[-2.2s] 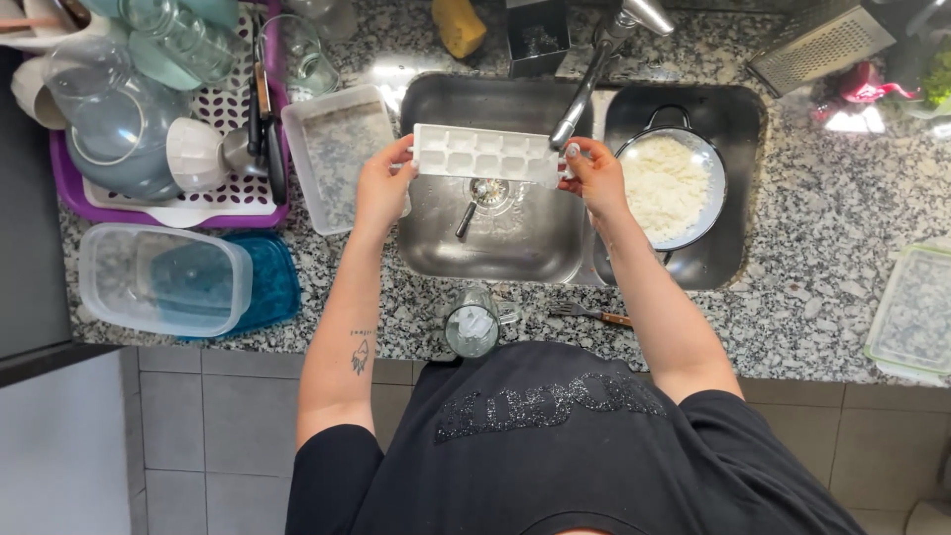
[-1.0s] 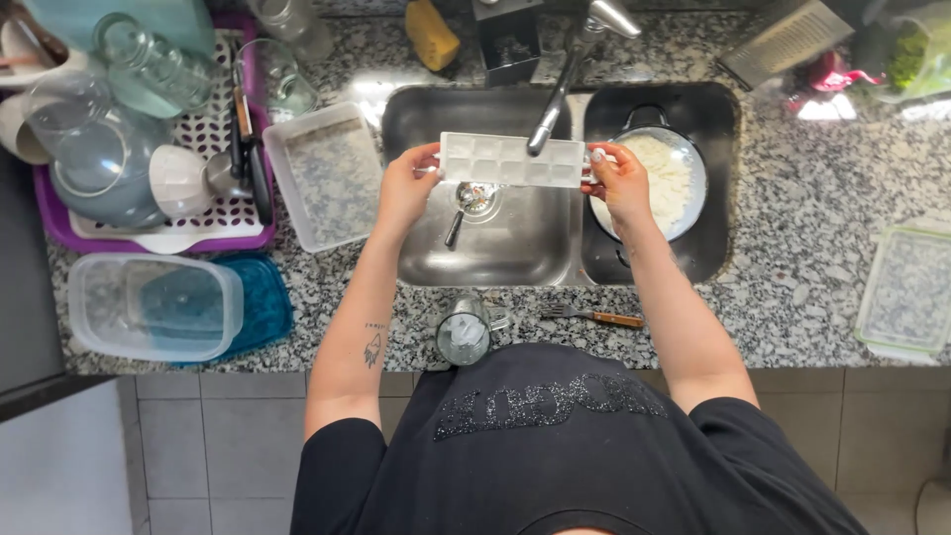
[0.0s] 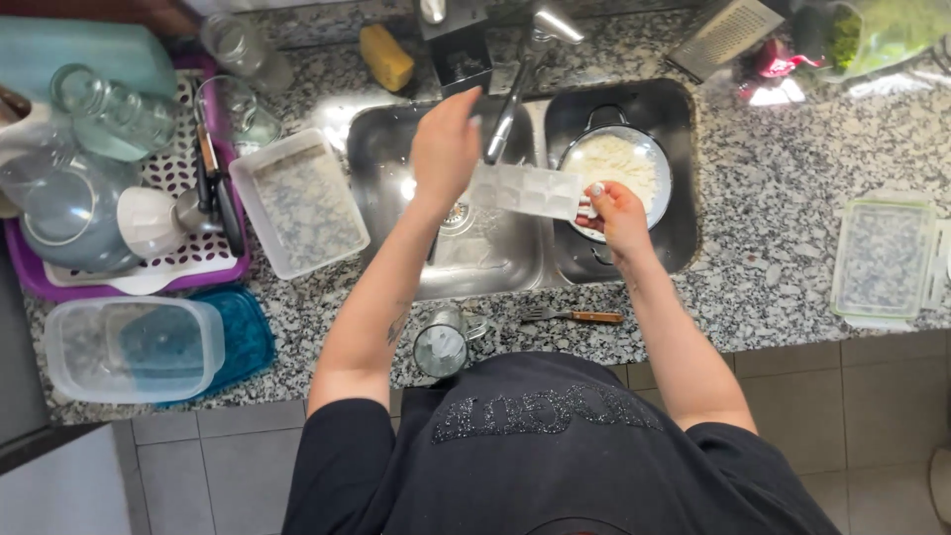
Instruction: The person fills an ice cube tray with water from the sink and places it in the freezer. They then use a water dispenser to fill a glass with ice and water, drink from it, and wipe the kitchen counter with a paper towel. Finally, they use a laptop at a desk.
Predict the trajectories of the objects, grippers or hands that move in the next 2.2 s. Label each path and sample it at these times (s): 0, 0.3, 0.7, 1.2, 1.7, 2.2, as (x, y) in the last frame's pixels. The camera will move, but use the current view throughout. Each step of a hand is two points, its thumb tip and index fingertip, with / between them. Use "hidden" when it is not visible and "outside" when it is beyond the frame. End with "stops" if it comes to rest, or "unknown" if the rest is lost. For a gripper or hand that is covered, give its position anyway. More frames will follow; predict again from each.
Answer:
white ice cube tray: (513, 189) (531, 214) (537, 229) (474, 234) (440, 239) (318, 347)
left hand: (468, 127)/(474, 91) (544, 84)/(569, 34) (547, 159)/(559, 128) (371, 281)/(352, 241) (328, 259)/(354, 236) (230, 417)/(240, 382)
right hand: (594, 187)/(587, 191) (609, 218)/(602, 220) (622, 229)/(613, 231) (570, 229)/(562, 232) (544, 206)/(537, 211) (385, 253)/(386, 255)

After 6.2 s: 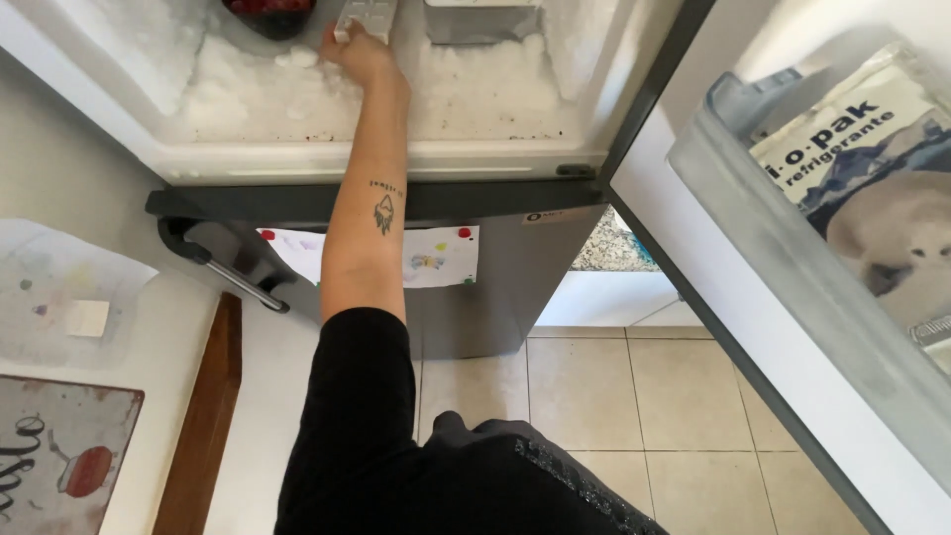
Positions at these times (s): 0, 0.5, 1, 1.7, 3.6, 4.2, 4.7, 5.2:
gray freezer door: hidden hidden (859, 419) (441, 344) hidden hidden hidden hidden
left hand: (350, 27)/(332, 21) outside/(366, 6) (575, 348)/(564, 311) (509, 441)/(506, 404) outside outside unknown

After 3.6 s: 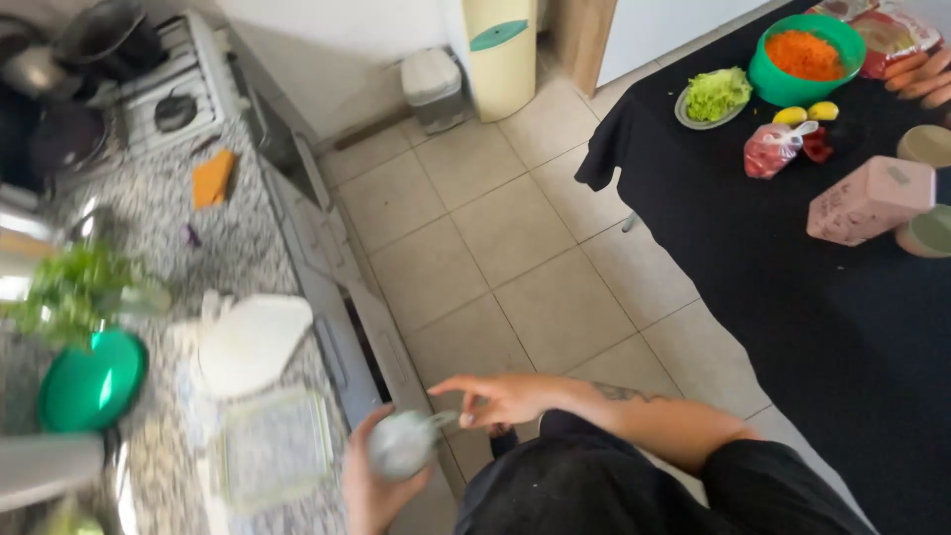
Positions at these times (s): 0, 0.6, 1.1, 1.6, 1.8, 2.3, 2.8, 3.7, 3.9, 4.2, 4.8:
glass mug with ice: (401, 444) (524, 125) (512, 32) (502, 24) (501, 15) stops
left hand: (430, 465)/(389, 404) (444, 162)/(439, 161) unknown
right hand: (462, 423)/(436, 394) (537, 103)/(542, 119) (516, 18)/(513, 32) outside/(502, 12) outside/(517, 9) (604, 18)/(607, 29) (606, 44)/(609, 65) (630, 47)/(632, 61) (631, 61)/(633, 75) (630, 46)/(632, 59) (631, 51)/(632, 63)

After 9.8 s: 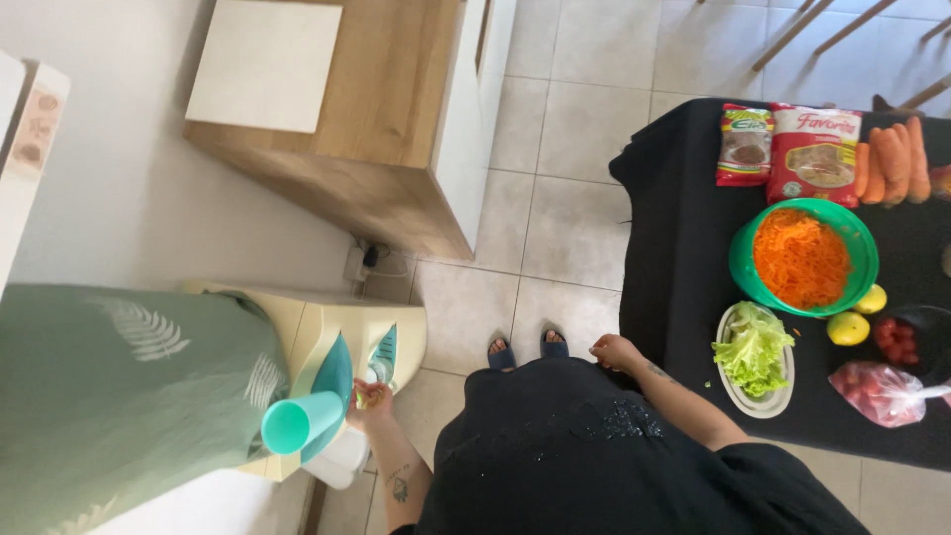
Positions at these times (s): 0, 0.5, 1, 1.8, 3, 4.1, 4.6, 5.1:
glass mug with ice: (377, 372) (377, 372) (377, 372) (369, 376) outside outside outside outside
left hand: (352, 389)/(353, 387) (361, 406)/(358, 396) (364, 398)/(361, 387) (358, 401)/(353, 389) outside/(548, 494) outside outside outside
right hand: (593, 349)/(594, 348) (589, 370)/(593, 370) (576, 360)/(580, 359) (371, 408)/(377, 390) outside outside outside outside

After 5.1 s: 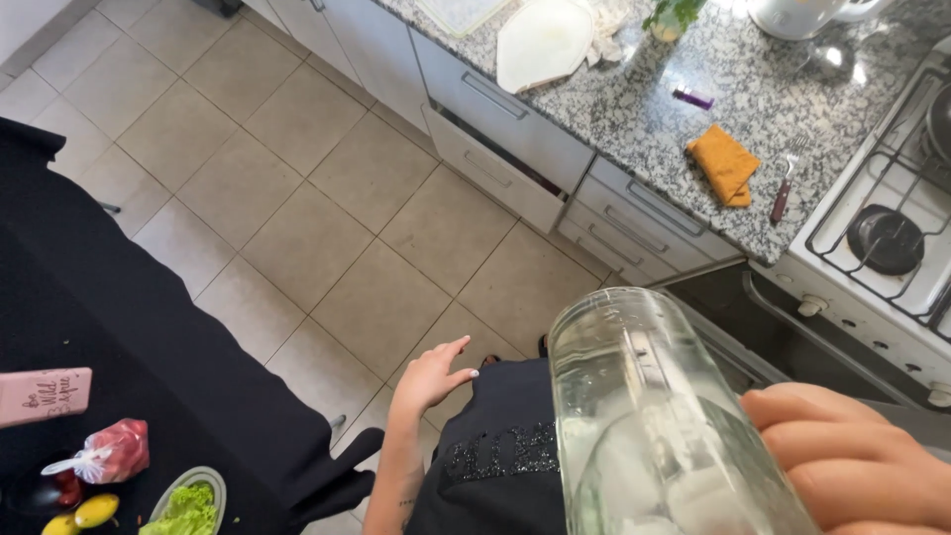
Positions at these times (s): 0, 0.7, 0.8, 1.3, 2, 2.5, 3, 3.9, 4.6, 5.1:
glass mug with ice: (661, 424) (719, 215) (762, 176) (804, 76) (812, 37) (812, 37) hidden hidden hidden hidden
crumpled white paper towel: (608, 36) (608, 36) (608, 36) (608, 36) (633, 28) (612, 84) (418, 113) (337, 156) (334, 153) (349, 150)
left hand: (476, 372)/(468, 338) (496, 328)/(484, 304) (512, 305)/(499, 284) (605, 136)/(604, 118) (621, 40)/(632, 32) (609, 112)/(609, 94) (389, 99)/(409, 90) (323, 145)/(324, 156) (298, 153)/(334, 145) (297, 147)/(338, 152)
right hand: (741, 534)/outside (769, 215)/(763, 246) (802, 175)/(803, 206) (833, 82)/(826, 104) (867, 25)/(877, 49) (630, 86)/(632, 65) (439, 126)/(429, 109) (363, 160)/(347, 153) (362, 157)/(341, 147) (360, 116)/(353, 113)

